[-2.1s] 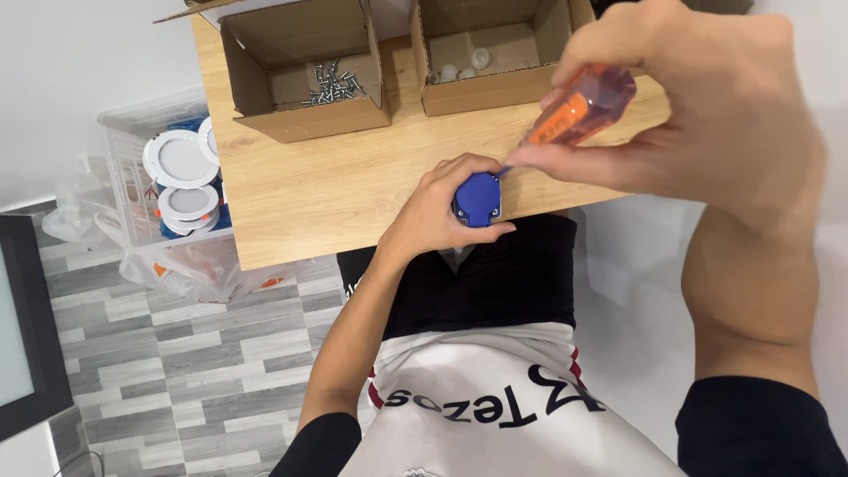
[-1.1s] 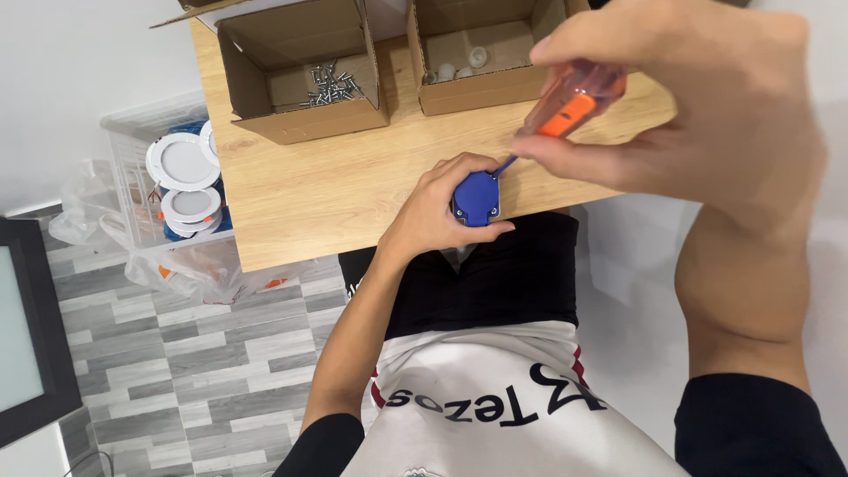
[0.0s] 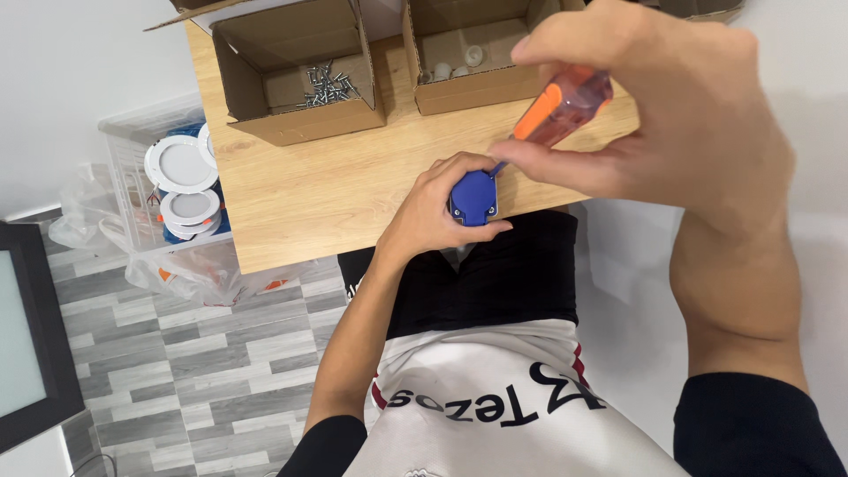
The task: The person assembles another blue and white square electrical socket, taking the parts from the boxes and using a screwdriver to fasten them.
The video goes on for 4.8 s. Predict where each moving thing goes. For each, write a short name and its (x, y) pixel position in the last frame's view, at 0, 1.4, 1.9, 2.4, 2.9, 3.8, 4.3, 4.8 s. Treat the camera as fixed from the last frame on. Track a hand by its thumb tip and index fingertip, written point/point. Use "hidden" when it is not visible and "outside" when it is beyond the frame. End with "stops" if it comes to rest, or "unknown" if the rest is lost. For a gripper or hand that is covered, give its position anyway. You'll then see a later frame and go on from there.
orange-handled screwdriver: (530, 130) (522, 133) (525, 129) (519, 128) (534, 145) (542, 150) (549, 151) (541, 133)
right hand: (485, 134)/(528, 60) (539, 141)/(497, 53) (493, 124)/(515, 43) (452, 119)/(501, 62) (508, 167)/(538, 85) (520, 172)/(539, 78) (547, 171)/(543, 58) (502, 142)/(557, 65)

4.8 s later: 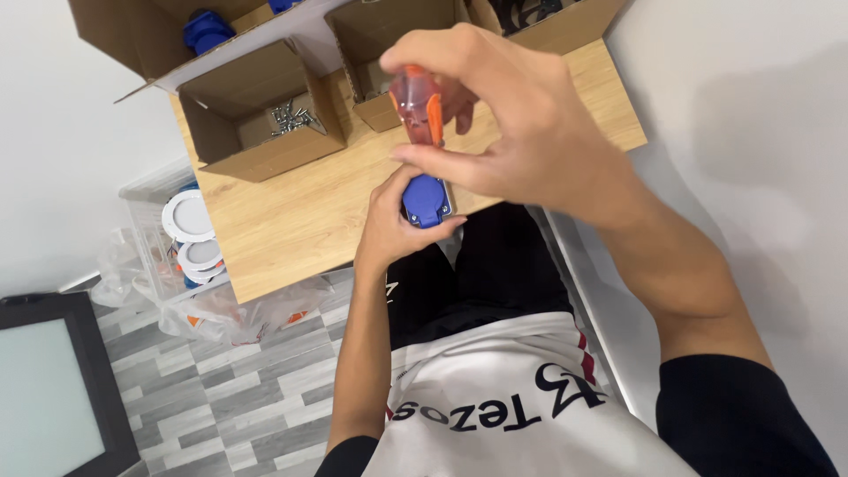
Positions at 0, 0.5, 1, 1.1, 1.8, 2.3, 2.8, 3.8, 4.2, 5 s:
orange-handled screwdriver: (424, 130) (451, 142) (523, 98) (530, 80) (520, 145) (467, 159) (452, 163) stops
assembled blue and white socket: (425, 200) (424, 204) (418, 203) (419, 203) (415, 203) (399, 221) (400, 228) (413, 244) (420, 248) (411, 249)
left hand: (462, 219)/(434, 168) (461, 221)/(432, 175) (460, 220)/(429, 175) (458, 219)/(428, 178) (448, 231)/(405, 176) (428, 249)/(384, 196) (415, 262)/(381, 208) (413, 281)/(390, 224) (418, 296)/(390, 214) (411, 287)/(388, 223)
right hand: (386, 144)/(392, 70) (405, 142)/(428, 87) (539, 11)/(573, 78) (566, 2)/(593, 26) (564, 136)/(585, 134) (492, 173)/(511, 157) (459, 218)/(462, 173) (442, 269)/(438, 198) (446, 273)/(442, 218) (448, 282)/(444, 208)

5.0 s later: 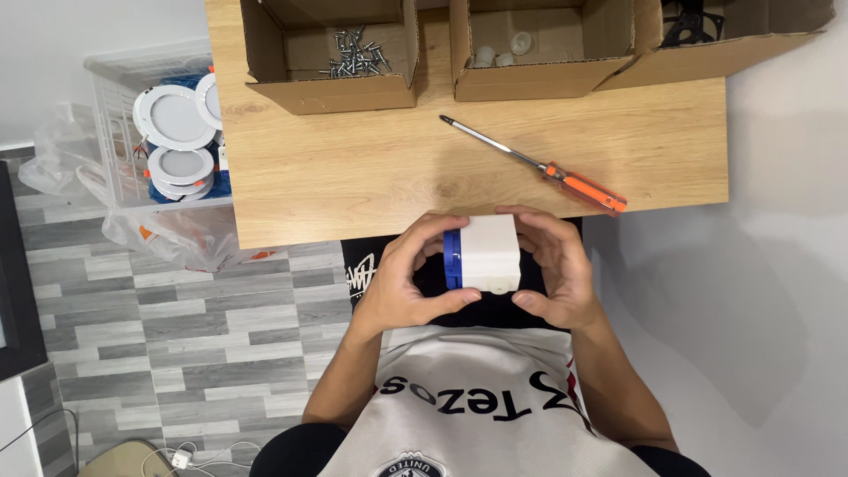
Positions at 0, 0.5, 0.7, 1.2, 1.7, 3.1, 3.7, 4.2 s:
assembled blue and white socket: (482, 253) (486, 258) (480, 259) (482, 250) (475, 257) (465, 258) (454, 277) (375, 274)
left hand: (478, 297)/(466, 218) (475, 295)/(465, 215) (477, 294)/(467, 222) (482, 291)/(471, 237) (474, 295)/(465, 216) (479, 300)/(460, 238) (456, 316)/(454, 237) (389, 291)/(376, 244)
right hand: (512, 298)/(526, 216) (498, 307)/(528, 224) (490, 306)/(518, 224) (495, 281)/(513, 209) (476, 286)/(502, 225) (485, 294)/(501, 223) (464, 303)/(468, 284) (479, 266)/(470, 242)

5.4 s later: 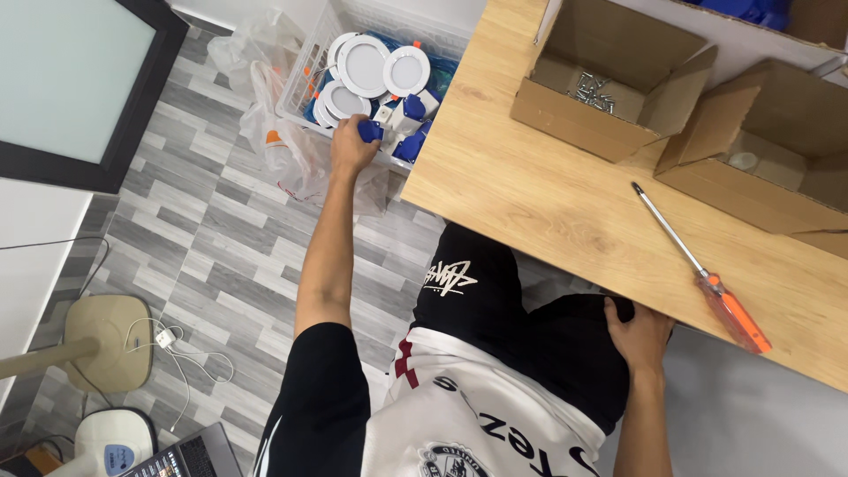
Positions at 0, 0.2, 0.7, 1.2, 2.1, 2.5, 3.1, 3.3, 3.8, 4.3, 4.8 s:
assembled blue and white socket: (376, 131) (392, 138) stops
blue socket front with black core: hidden hidden hidden hidden outside outside (674, 184) (611, 251) (634, 268) stops
left hand: (379, 140)/(367, 116) (383, 108)/(370, 85) unknown
right hand: (606, 296)/(627, 283) (619, 294)/(646, 273) (633, 279)/(663, 254) (648, 275)/(656, 275) (655, 269)/(656, 264) (658, 268)/(659, 262) (640, 286)/(661, 265) (610, 316)/(624, 296) outside outside outside

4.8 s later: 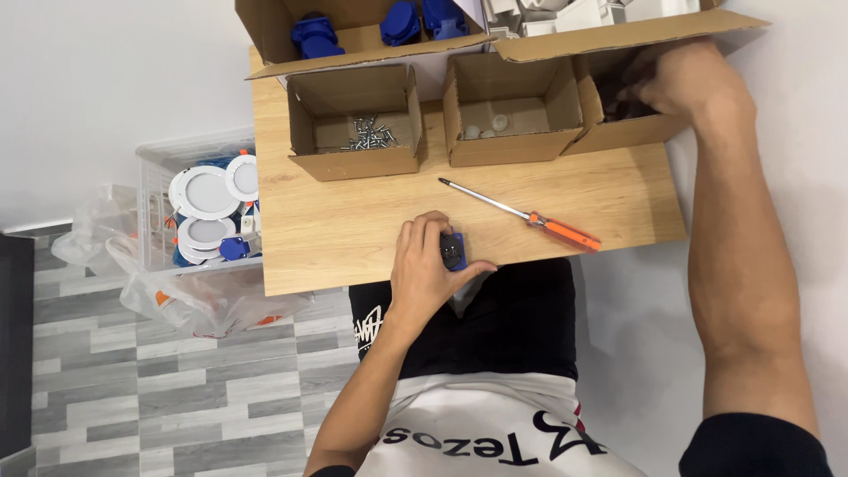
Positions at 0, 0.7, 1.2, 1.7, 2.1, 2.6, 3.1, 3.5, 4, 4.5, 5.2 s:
blue socket front with black core: (452, 250) (452, 247) (459, 239) stops
black square gasket: hidden (647, 148) (498, 254) (486, 273) (488, 280) (470, 278) (461, 232) stops
left hand: (496, 268)/(446, 234) (474, 270)/(450, 225) (479, 292)/(465, 250) (450, 273)/(449, 237) (465, 265)/(447, 231) (452, 278)/(456, 282) (445, 245)/(449, 239) (447, 244)/(452, 236) (449, 247)/(452, 240) stops
right hand: (632, 95)/(641, 90) (622, 134)/(679, 115) (498, 251)/(517, 239) (492, 262)/(506, 255) (503, 264)/(512, 260) (487, 267)/(491, 262) (476, 251)/(479, 244) stops

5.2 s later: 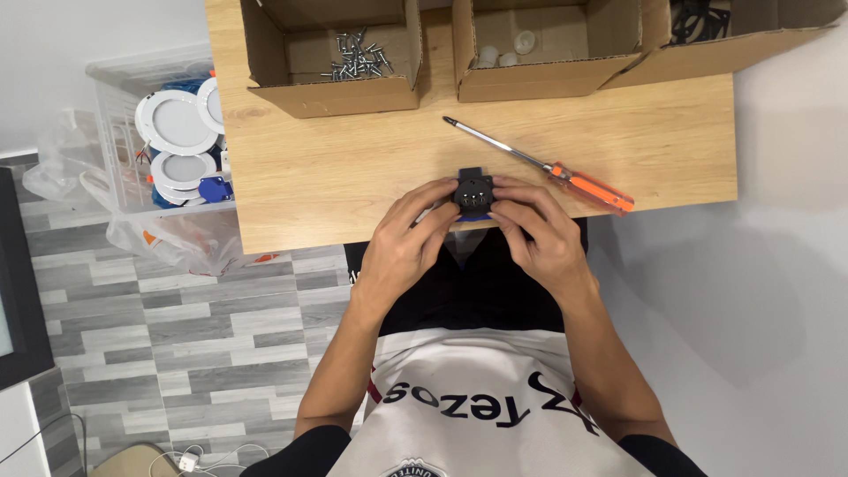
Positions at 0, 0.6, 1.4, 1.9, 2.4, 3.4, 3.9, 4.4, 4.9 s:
blue socket front with black core: (473, 196) (474, 196) (475, 199) (476, 207) (479, 211) (455, 181) (449, 175) (438, 169) (403, 175)
black square gasket: (473, 189) (474, 191) (475, 194) (475, 200) (478, 207) (454, 177) (448, 172) (440, 166) (403, 171)
white square socket housing: hidden hidden hidden hidden hidden outside outside (574, 93) (503, 181)
left hand: (457, 214)/(462, 207) (455, 215)/(460, 215) (472, 224)/(457, 219) (471, 227)/(459, 195) (465, 214)/(463, 185) (478, 208)/(466, 136) (466, 200)/(452, 127) (427, 184)/(436, 126) (391, 190)/(389, 134)
right hand: (490, 206)/(488, 203) (492, 212)/(489, 214) (500, 215)/(491, 208) (495, 192)/(488, 184) (498, 203)/(494, 195) outside outside unknown

